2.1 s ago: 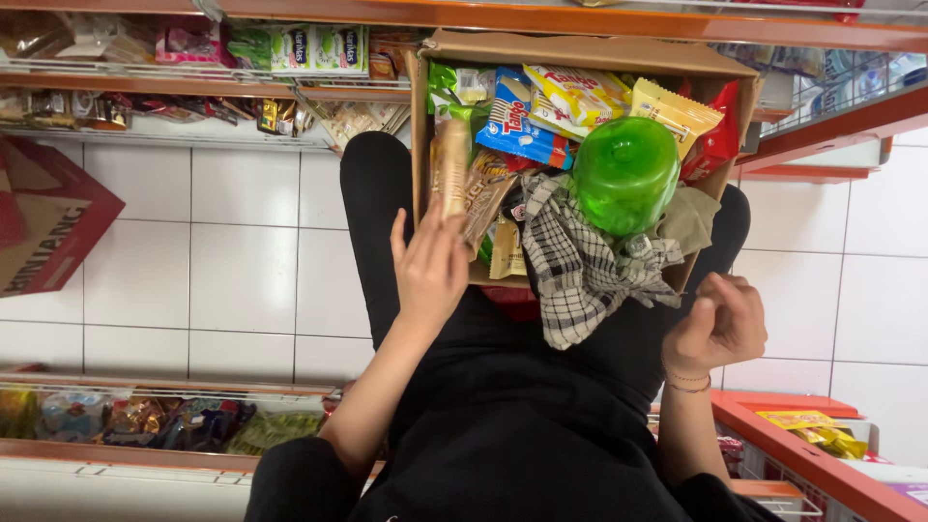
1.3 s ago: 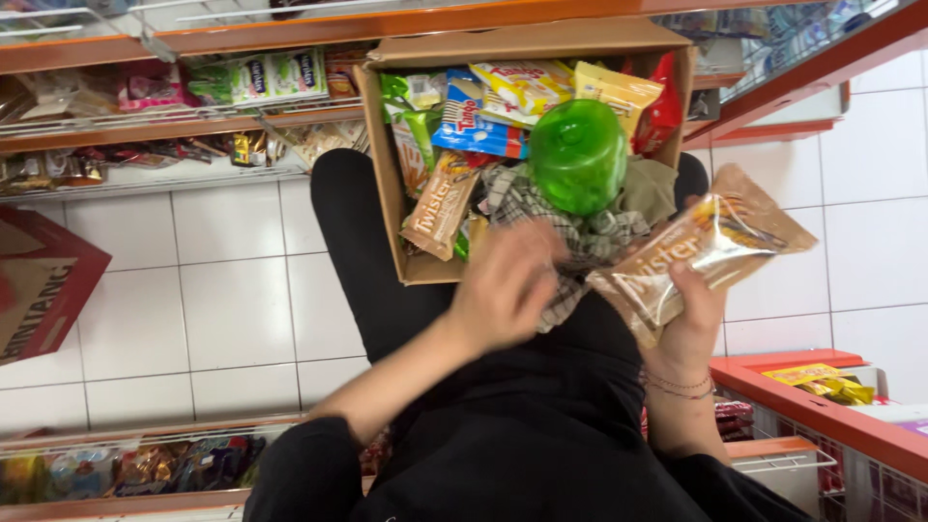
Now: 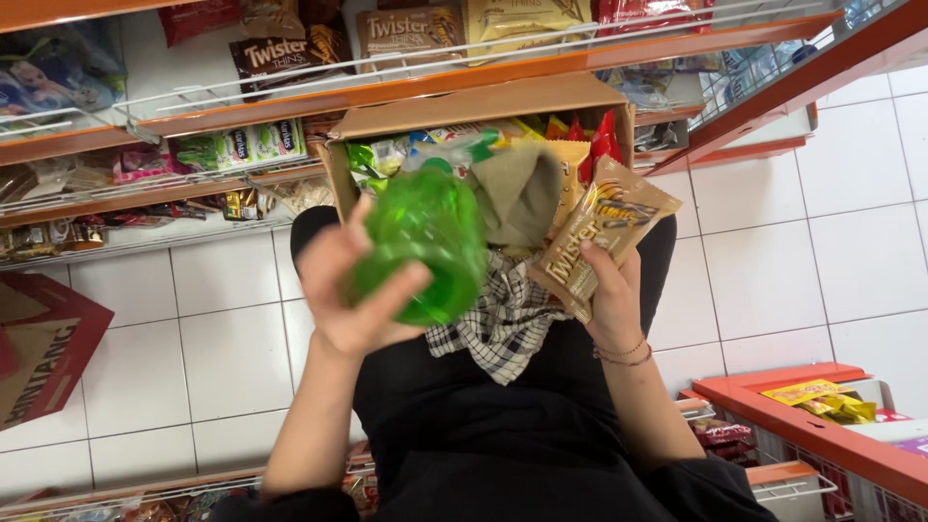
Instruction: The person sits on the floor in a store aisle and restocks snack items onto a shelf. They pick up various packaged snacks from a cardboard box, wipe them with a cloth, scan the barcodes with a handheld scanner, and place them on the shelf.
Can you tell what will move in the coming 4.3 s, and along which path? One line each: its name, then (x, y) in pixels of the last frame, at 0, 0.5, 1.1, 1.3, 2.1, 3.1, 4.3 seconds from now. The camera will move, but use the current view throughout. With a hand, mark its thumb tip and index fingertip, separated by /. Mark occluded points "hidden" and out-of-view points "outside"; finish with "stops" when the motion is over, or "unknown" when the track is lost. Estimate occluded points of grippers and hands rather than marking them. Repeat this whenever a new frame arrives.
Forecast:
tan Twister Thins snack pack: (602, 236) (538, 199) (536, 189) (536, 189) (536, 189) (554, 189) (592, 226)
green spray bottle: (423, 244) (354, 220) (655, 202) (747, 168) (670, 85) (660, 88) (660, 88)
olive green cloth: (518, 193) (475, 209) (487, 202) (487, 202) (487, 202) (487, 202) (520, 192)
left hand: (444, 291)/(424, 272) (347, 288)/(233, 234) (620, 241)/(565, 141) (686, 235)/(679, 152) (684, 212)/(693, 181) (539, 245)/(526, 201) (522, 234)/(510, 203)
right hand: (587, 247)/(578, 221) (524, 209)/(581, 142) (777, 247)/(777, 233) (826, 255)/(813, 242) (686, 114)/(682, 119) (573, 248)/(585, 213) (610, 274)/(578, 204)

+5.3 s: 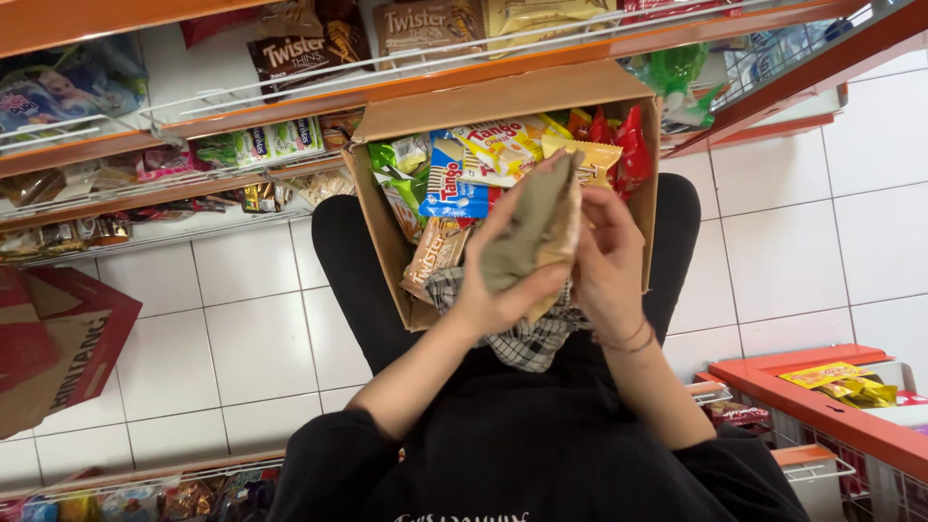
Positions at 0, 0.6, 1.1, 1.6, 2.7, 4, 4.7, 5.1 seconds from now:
tan Twister Thins snack pack: (563, 239) (676, 187) (679, 232) hidden hidden (594, 268) (559, 216) (519, 231)
olive green cloth: (526, 225) (531, 242) (483, 186) stops
checkered cloth: (525, 331) (525, 331) (500, 301) (561, 265) (575, 252) (584, 230) stops
black handheld barcode scanner: hidden hidden hidden hidden hidden (497, 307) (381, 310) (463, 316)
left hand: (551, 271)/(535, 175) (531, 257)/(557, 229) (512, 346)/(547, 295) (605, 332)/(580, 234) (628, 289)/(624, 230) (505, 298)/(466, 287) (425, 336)/(416, 321) (505, 364)/(503, 319)
right hand: (583, 228)/(570, 196) (733, 201)/(679, 152) (721, 236)/(675, 204) (640, 262)/(588, 217) (626, 228)/(633, 195) (640, 272)/(615, 205) (582, 258)/(587, 207) (558, 265)/(555, 269)

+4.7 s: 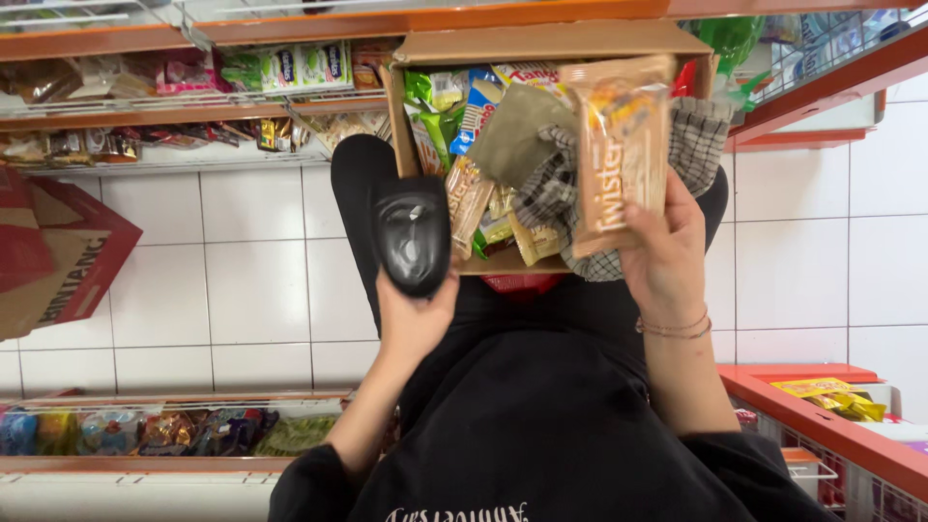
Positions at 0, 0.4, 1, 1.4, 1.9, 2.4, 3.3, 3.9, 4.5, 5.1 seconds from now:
tan Twister Thins snack pack: (619, 152) (580, 158) (584, 155) (597, 145) (639, 132) (530, 112) outside outside outside outside
black handheld barcode scanner: (412, 236) (499, 250) (483, 214) (505, 224) (469, 130) (459, 133) stops
left hand: (451, 271)/(445, 253) (534, 304)/(539, 259) (517, 267)/(492, 186) (508, 260)/(512, 215) (495, 181)/(442, 130) (509, 184)/(478, 97) outside outside outside (509, 225)/(511, 206)
right hand: (630, 205)/(642, 154) (607, 206)/(608, 205) (632, 190)/(648, 135) (641, 184)/(668, 131) (655, 170)/(699, 131) (549, 194)/(545, 136) outside outside outside (632, 181)/(634, 161)

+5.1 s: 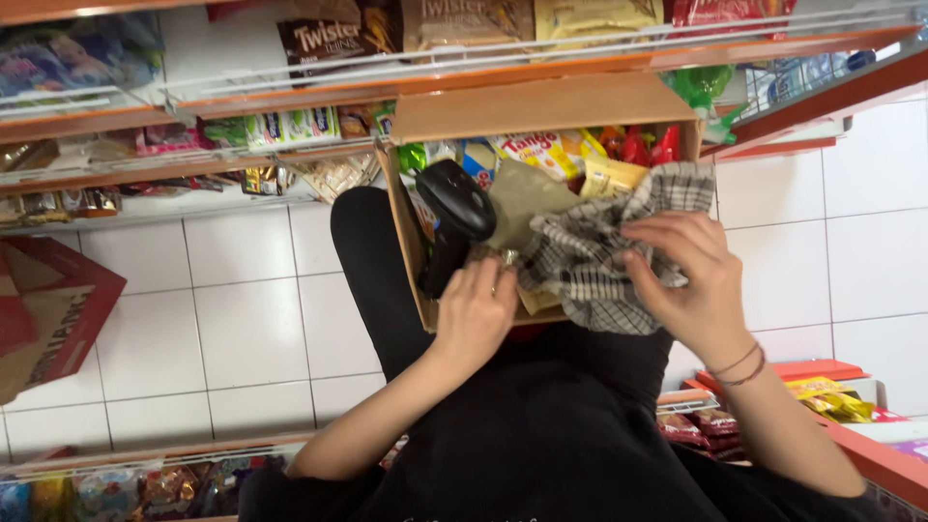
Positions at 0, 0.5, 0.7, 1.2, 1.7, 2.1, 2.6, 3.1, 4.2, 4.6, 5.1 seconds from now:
tan Twister Thins snack pack: (490, 261) (490, 261) (473, 276) (481, 330) (555, 237) (570, 208) (555, 212) (535, 238) (500, 260) (551, 180) (512, 108)
black handheld barcode scanner: (455, 206) (455, 206) (455, 206) (455, 206) (432, 202) (473, 266) (549, 325) (472, 292) (369, 269) (416, 243) (418, 160)
left hand: (507, 287)/(509, 269) (473, 300)/(486, 267) (475, 303)/(482, 285) (434, 312)/(442, 285) (455, 270)/(412, 224) (484, 330)/(463, 293) (540, 381)/(514, 313) (510, 341)/(499, 298) (409, 355)/(424, 230) (440, 330)/(447, 231) (439, 250)/(429, 162)
right hand: (629, 251)/(630, 234) (585, 303)/(581, 294) (566, 304)/(562, 292) (531, 335)/(529, 275) (602, 272)/(605, 232) (600, 250)/(612, 216) (584, 256)/(596, 226) (542, 291)/(573, 259) (531, 279)/(522, 238) (531, 211)/(526, 185) (573, 127)/(590, 106)

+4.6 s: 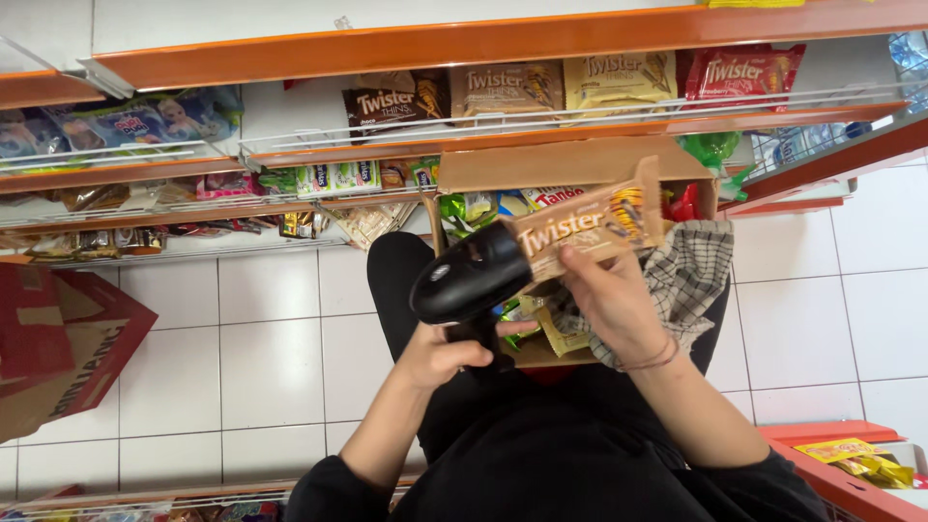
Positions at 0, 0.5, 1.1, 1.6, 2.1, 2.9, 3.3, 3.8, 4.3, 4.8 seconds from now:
tan Twister Thins snack pack: (587, 225) (552, 165) (508, 96) (522, 97) (506, 91) stops
black handheld barcode scanner: (470, 276) (470, 207) (446, 136) (455, 121) (402, 163) (442, 281) (440, 278) (486, 274) (546, 295) (590, 294)
blue Tango wafer pack: (512, 204) (512, 204) (512, 204) (512, 204) (512, 204) (502, 216) (495, 234) (601, 247) (665, 245) (699, 247)
left hand: (484, 356)/(494, 266) (482, 284)/(477, 207) (430, 196)/(442, 169) (437, 171)/(443, 158) (421, 214)/(412, 198) (468, 307)/(465, 310) (469, 311)/(454, 282) (509, 330)/(510, 261) (544, 331)/(543, 273) (571, 330)/(578, 276)
right hand: (567, 251)/(562, 229) (603, 180)/(618, 163) (554, 120)/(561, 108) (551, 106)/(557, 91) (546, 146)/(562, 126) (500, 258)/(493, 230) (546, 249)/(533, 230) (676, 224)/(661, 219) (703, 251)/(716, 207) (737, 253)/(747, 215)

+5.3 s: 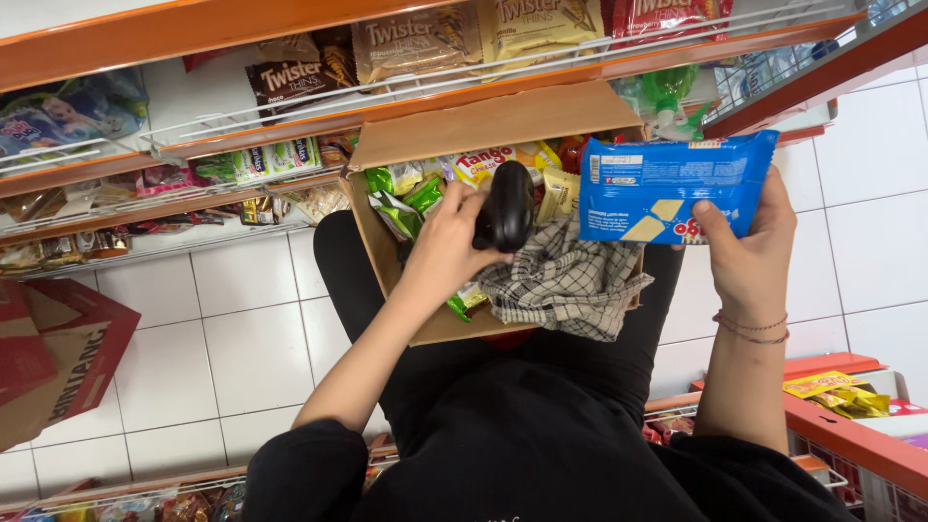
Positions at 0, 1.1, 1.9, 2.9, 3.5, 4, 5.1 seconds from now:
black handheld barcode scanner: (506, 207) hidden (486, 219) stops
blue Tango wafer pack: (674, 188) (589, 210) (668, 139) outside outside hidden outside
left hand: (504, 259)/(489, 194) (534, 224)/(532, 183) (614, 166)/(602, 113) (752, 78)/(774, 35) (753, 61)/(787, 3) (757, 65)/(788, 4) (614, 275)/(638, 201)
right hand: (699, 205)/(722, 164) (657, 247)/(718, 191) (722, 169)/(730, 142) (863, 31)/(863, 39) outside/(875, 4) outside (713, 188)/(713, 181)

